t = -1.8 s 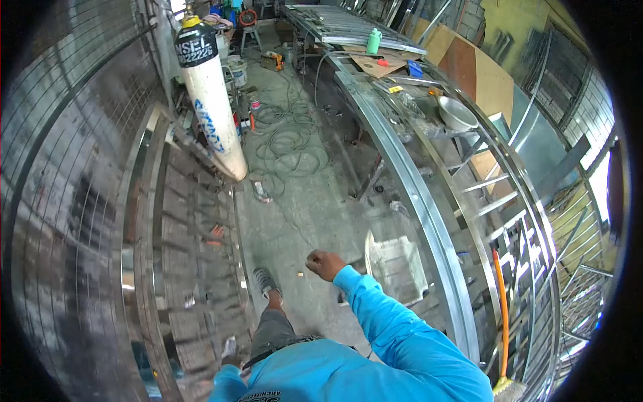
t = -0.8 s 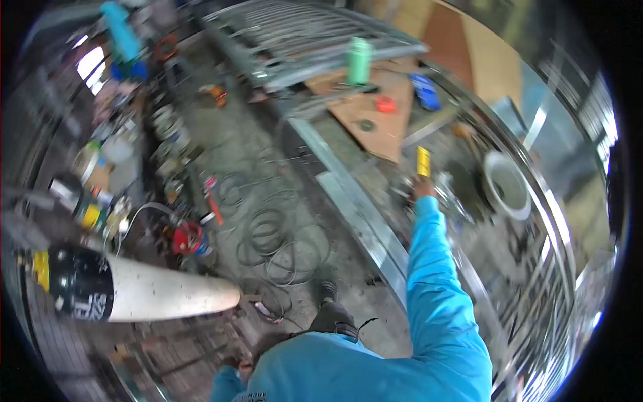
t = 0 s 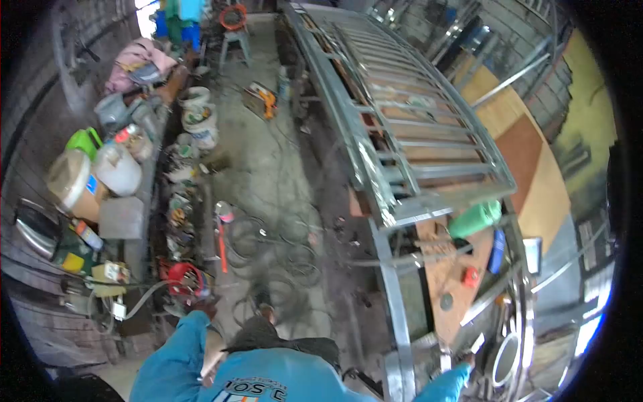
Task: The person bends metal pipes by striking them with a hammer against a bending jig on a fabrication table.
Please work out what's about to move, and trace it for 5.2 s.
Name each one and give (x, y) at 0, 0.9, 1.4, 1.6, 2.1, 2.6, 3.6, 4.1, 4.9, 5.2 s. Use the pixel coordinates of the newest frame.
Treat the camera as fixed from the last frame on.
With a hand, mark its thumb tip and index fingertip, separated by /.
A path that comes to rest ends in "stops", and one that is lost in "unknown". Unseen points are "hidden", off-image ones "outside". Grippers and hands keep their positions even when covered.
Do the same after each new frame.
short flat metal bar: (224, 354) (237, 171) (205, 90) (214, 80) (238, 47) (235, 48) hidden hidden hidden hidden
long flat metal bar: (474, 347) (331, 160) (237, 79) (236, 67) (249, 49) (268, 44) (257, 20) (254, 13) outside (240, 0)
left hand: (216, 310)/(211, 303) (242, 174)/(239, 172) (208, 90)/(205, 90) (216, 80)/(213, 81) (237, 47)/(235, 49) (237, 49)/(236, 49) (253, 18)/(252, 18) (257, 14)/(255, 16) outside/(236, 0) outside/(241, 2)
right hand: (472, 345)/(471, 344) (322, 193)/(320, 190) (235, 91)/(239, 96) (237, 75)/(241, 80) (255, 49)/(259, 52) (269, 47)/(270, 48) (265, 5)/(267, 8) outside outside outside

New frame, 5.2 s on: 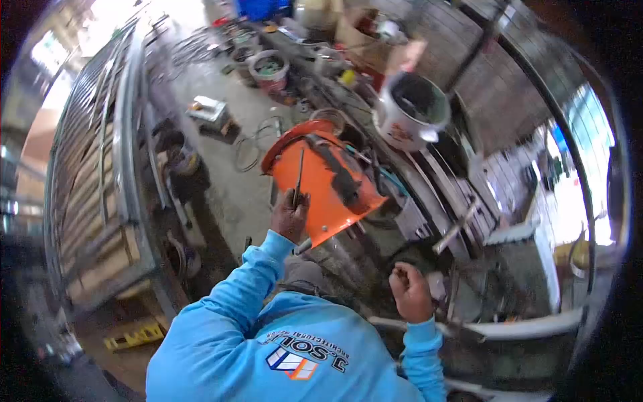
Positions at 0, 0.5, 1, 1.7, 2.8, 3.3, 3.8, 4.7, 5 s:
orange portable blower fan: (323, 183) (326, 191) (319, 191) (249, 229) (265, 256) (275, 259) (275, 255) (259, 230) (262, 248)
long flat metal bar: (298, 181) (250, 168) (246, 161) (189, 221) (205, 211) (225, 224) (233, 213) (235, 147) (196, 120)
left hand: (306, 196)/(303, 194) (253, 169)/(251, 165) (249, 161)/(251, 163) (193, 230)/(193, 230) (212, 216)/(210, 221) (231, 227)/(233, 230) (236, 222)/(236, 224) (237, 147)/(239, 153) (198, 131)/(198, 134)
right hand: (392, 277)/(399, 266) (313, 161)/(325, 152) (289, 158)/(296, 150) (223, 210)/(228, 206) (246, 250)/(249, 250) (251, 257)/(253, 257) (251, 255)/(254, 252) (233, 225)/(241, 223) (240, 231)/(242, 227)

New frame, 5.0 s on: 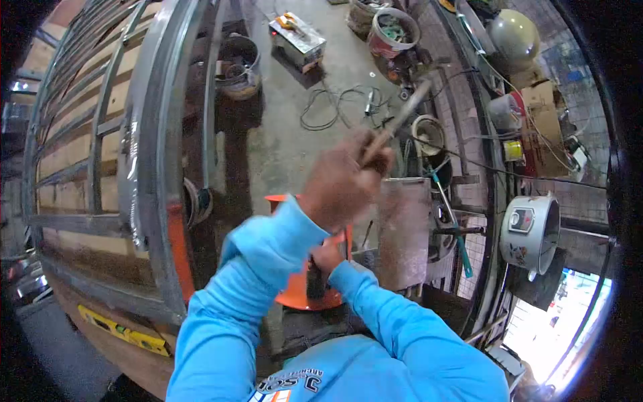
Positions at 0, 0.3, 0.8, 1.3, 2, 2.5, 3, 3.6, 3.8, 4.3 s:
orange portable blower fan: (311, 263) (299, 232) (292, 196) (286, 191) stops
wooden-handled claw hammer: (464, 330) (464, 330) (464, 330) (464, 330) (464, 330) (464, 330) (483, 324) (431, 320) (423, 318) (419, 333)
short flat metal bar: hidden hidden hidden hidden hidden hidden hidden (407, 266) (406, 269) (400, 313)
long flat metal bar: (394, 125) (405, 239) (342, 225) (319, 193) (356, 264) (376, 301) (402, 273) (401, 255) (402, 259) (393, 261)
left hand: (391, 160)/(382, 157) (372, 255)/(374, 234) (315, 232)/(317, 214) (323, 224)/(323, 212) (306, 173)/(294, 163) (382, 322)/(379, 314) (403, 292)/(405, 285) (400, 269)/(408, 264) (399, 271)/(403, 269) (395, 315)/(399, 309)
right hand: (304, 252)/(307, 244) (293, 221)/(298, 222) (285, 183)/(291, 183) (286, 192)/(295, 180) (351, 319)/(353, 311) (462, 346)/(461, 344) (479, 321)/(480, 323) (420, 330)/(421, 327) (412, 325)/(414, 323) (415, 339)/(412, 332)

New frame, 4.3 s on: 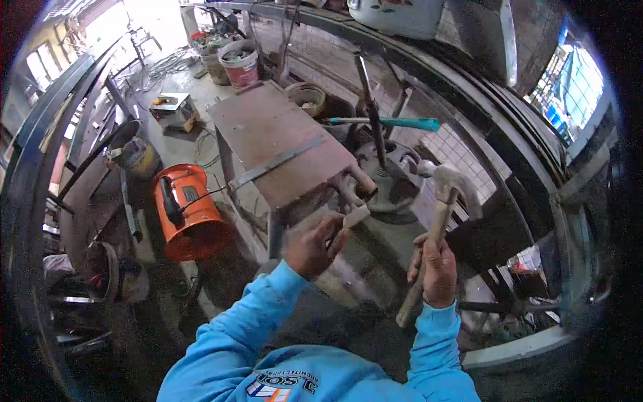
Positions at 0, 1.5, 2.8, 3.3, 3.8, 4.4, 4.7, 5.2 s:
wooden-handled claw hammer: (435, 233) (390, 209) (428, 238) (403, 203) (411, 204) (424, 170) (411, 163) (394, 184)
short flat metal bar: (350, 219) (345, 198) (340, 202) (344, 201) (341, 200) (346, 200) (341, 201) (337, 201)
left hand: (344, 231)/(340, 213) (347, 206)/(344, 196) (345, 209)/(341, 200) (349, 206)/(344, 193) (349, 212)/(343, 200) (349, 208)/(346, 197) (347, 210)/(341, 198) (345, 204)/(341, 191)
right hand: (433, 241)/(420, 243) (394, 221)/(399, 210) (428, 241)/(437, 246) (406, 208)/(416, 199) (407, 215)/(414, 212) (421, 183)/(429, 206) (398, 173)/(415, 189) (391, 194)/(406, 186)

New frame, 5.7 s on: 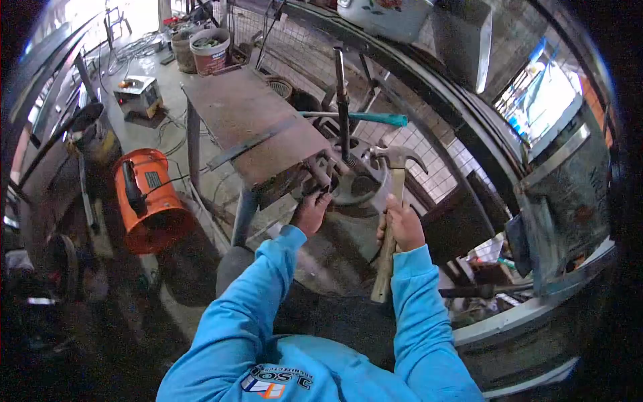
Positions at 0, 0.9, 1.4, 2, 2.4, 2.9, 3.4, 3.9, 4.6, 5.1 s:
wooden-handled claw hammer: (392, 216) (389, 237) (386, 237) (384, 238) (383, 237) (382, 238) (383, 236) (382, 234) (420, 233) (418, 195)
short flat metal bar: (323, 193) (272, 138) (244, 109) (241, 113) (242, 113) (240, 113) (229, 101) stops
long flat metal bar: (253, 142) (253, 142) (253, 142) (253, 142) (253, 142) (253, 142) (253, 142) (258, 144) (303, 195) (317, 181)
left hand: (329, 195)/(329, 195) (297, 184)/(295, 181) (232, 113)/(231, 109) (232, 118)/(227, 112) (231, 117)/(224, 112) (227, 117)/(224, 112) (236, 105)/(228, 91) (247, 158)/(242, 149) (324, 209)/(312, 203) (307, 198)/(296, 190)
right hand: (391, 194)/(386, 210) (393, 214)/(385, 227) (390, 211)/(382, 226) (387, 211)/(380, 226) (384, 211)/(380, 226) (383, 211)/(378, 226) (384, 211)/(378, 226) (383, 210)/(378, 223) (422, 229)/(411, 234) (409, 210)/(413, 216)

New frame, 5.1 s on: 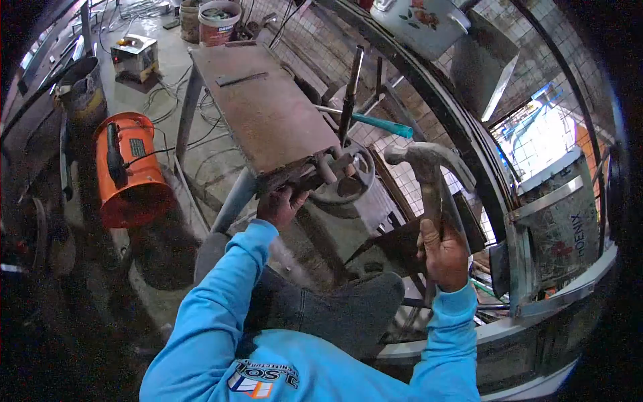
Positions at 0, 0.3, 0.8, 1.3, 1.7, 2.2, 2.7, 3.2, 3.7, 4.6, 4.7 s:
wooden-handled claw hammer: (433, 211) (454, 173) (487, 136) (421, 166) (392, 189) (518, 179) (527, 188) (445, 162) (396, 188) (432, 170) (475, 140)
right hand: (425, 224)/(423, 229) (443, 191)/(444, 192) (471, 164)/(473, 159) (413, 187)/(421, 185) (385, 197)/(391, 193) (497, 169)/(474, 169) (514, 176)/(484, 159) (422, 185)/(436, 172) (395, 194)/(409, 197) (414, 167)/(430, 166) (469, 122)/(459, 137)

